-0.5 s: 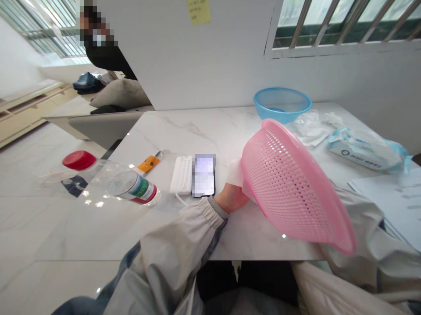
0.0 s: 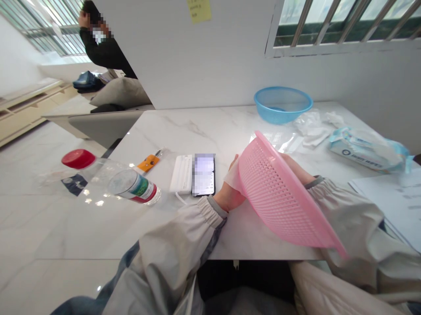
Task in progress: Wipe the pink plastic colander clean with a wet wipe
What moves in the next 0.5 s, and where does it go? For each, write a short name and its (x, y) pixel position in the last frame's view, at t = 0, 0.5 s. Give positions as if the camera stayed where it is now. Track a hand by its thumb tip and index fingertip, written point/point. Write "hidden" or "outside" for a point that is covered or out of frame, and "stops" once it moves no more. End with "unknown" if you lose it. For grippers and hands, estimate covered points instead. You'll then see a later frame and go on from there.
pink plastic colander: (286, 195) (278, 202)

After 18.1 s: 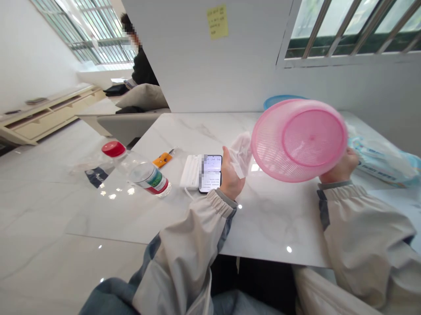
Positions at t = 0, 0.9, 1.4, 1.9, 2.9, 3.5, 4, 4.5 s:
pink plastic colander: hidden (299, 143) (282, 153) (268, 161) (275, 161) (275, 162) (277, 174) (284, 203)
white wet wipe: (241, 154) (249, 156) (257, 156) (264, 160) (256, 156) (257, 158) (258, 166) (267, 177)
left hand: (225, 144)/(242, 132) (224, 143)/(248, 132) (249, 164)/(264, 137) (258, 160)/(258, 142) (249, 156)/(246, 137) (260, 160)/(254, 136) (259, 157)/(262, 140) (272, 167)/(282, 156)

